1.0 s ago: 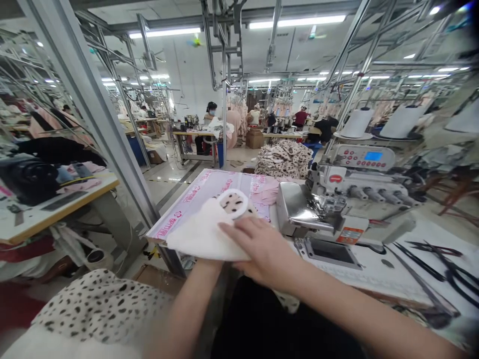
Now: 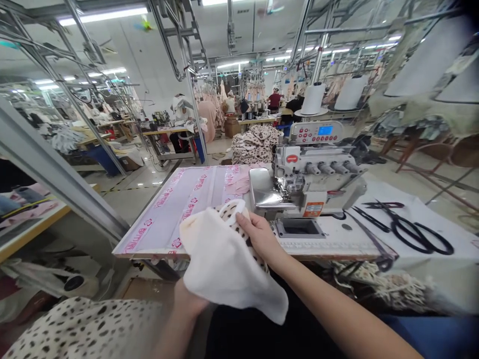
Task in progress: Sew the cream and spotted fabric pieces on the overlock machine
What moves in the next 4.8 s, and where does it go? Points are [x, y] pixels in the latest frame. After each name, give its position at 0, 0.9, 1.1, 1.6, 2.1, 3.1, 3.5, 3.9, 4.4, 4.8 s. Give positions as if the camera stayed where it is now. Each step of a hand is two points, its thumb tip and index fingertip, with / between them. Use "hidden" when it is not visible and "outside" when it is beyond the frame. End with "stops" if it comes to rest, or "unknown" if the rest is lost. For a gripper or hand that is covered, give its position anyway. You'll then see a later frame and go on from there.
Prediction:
spotted fleece hood piece with ears: [228, 254] [221, 247] [223, 245] [223, 246] [225, 250] [233, 260] [234, 255] [240, 257] [237, 257] [250, 258]
right hand: [238, 214]/[236, 226] [237, 226]/[239, 238] [238, 225]/[242, 238] [239, 224]/[241, 235] [240, 233]/[241, 244] [228, 224]/[245, 228] [250, 262]/[246, 251] [278, 268]/[273, 270] [280, 270]/[274, 271] [289, 252]/[280, 243]

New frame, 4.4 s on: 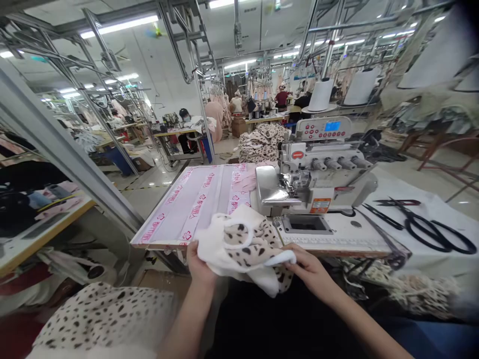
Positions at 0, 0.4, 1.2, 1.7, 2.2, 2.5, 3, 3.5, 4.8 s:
spotted fleece hood piece with ears: [243, 247] [257, 248] [262, 247] [261, 251] [250, 254] [262, 264] [390, 283] [359, 276] [307, 273]
left hand: [201, 238]/[214, 223] [228, 241]/[238, 230] [247, 239]/[250, 229] [250, 249]/[243, 235] [235, 257]/[233, 236] [240, 286]/[243, 262] [284, 194]/[295, 191] [272, 196]/[278, 197] [259, 175]/[255, 171]
right hand: [284, 260]/[279, 262] [293, 244]/[284, 236] [269, 226]/[271, 232] [279, 224]/[275, 225] [280, 280]/[263, 292] [308, 265]/[300, 259] [340, 240]/[322, 230] [349, 217]/[317, 201] [295, 172]/[291, 180]

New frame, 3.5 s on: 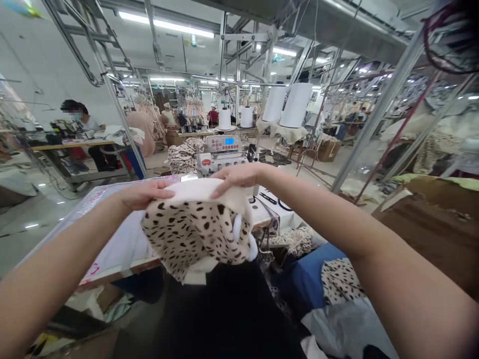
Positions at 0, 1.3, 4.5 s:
spotted fleece hood piece with ears: [198, 227] [181, 236] [227, 264]
left hand: [173, 197]/[183, 198] [162, 182]/[162, 179] [268, 280]/[274, 277]
right hand: [212, 198]/[203, 194] [182, 175]/[185, 182] [309, 270]/[307, 275]

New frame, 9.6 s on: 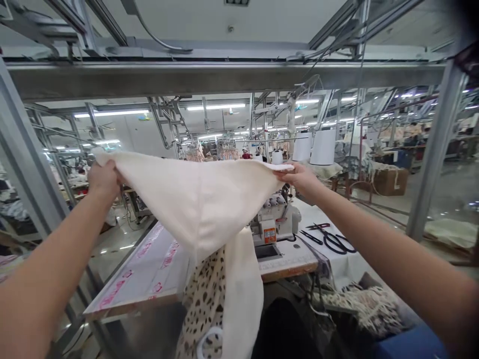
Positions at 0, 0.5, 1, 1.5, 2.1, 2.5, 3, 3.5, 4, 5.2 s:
cream fleece hood lining: [198, 199] [211, 222] [199, 267] [229, 244] [231, 250] [232, 265] [232, 263] [233, 264] [233, 268] [238, 257]
right hand: [279, 176]/[280, 168] [318, 136]/[311, 143] [239, 213]/[238, 216] [243, 204]/[241, 209] [240, 263]/[231, 262] [255, 264]/[252, 266] [246, 283]/[246, 291] [258, 231]/[257, 234] [253, 229]/[254, 229] [256, 256]/[270, 263]

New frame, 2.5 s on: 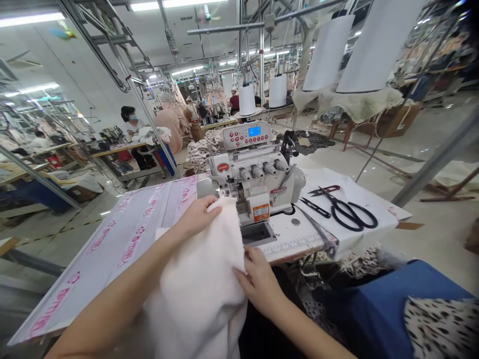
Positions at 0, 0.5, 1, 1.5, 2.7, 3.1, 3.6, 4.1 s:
cream fleece hood lining: [201, 279] [200, 275] [202, 278] [202, 281] [209, 266] [209, 265] [205, 257] [203, 257]
left hand: [220, 210]/[217, 213] [221, 212]/[217, 215] [222, 214]/[220, 212] [221, 215]/[226, 213] [214, 211]/[216, 210] [215, 210]/[219, 212] [213, 196]/[215, 194] [207, 183]/[207, 179]
right hand: [236, 272]/[232, 271] [221, 306]/[221, 317] [240, 221]/[239, 223] [234, 214]/[236, 215] [236, 265]/[259, 274] [244, 276]/[265, 286] [239, 254]/[255, 262] [231, 236]/[244, 241]

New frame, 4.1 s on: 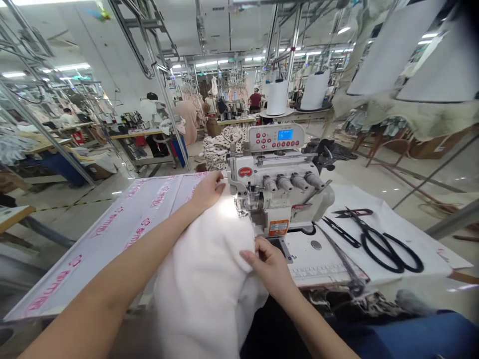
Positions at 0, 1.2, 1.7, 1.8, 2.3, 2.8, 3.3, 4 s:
spotted fleece hood piece with ears: hidden [202, 312] outside outside outside outside outside outside
cream fleece hood lining: [210, 269] [188, 220] [88, 338] [121, 317] [147, 339] outside [159, 326] outside
left hand: [223, 184]/[223, 179] [153, 240]/[156, 224] outside outside outside outside outside outside

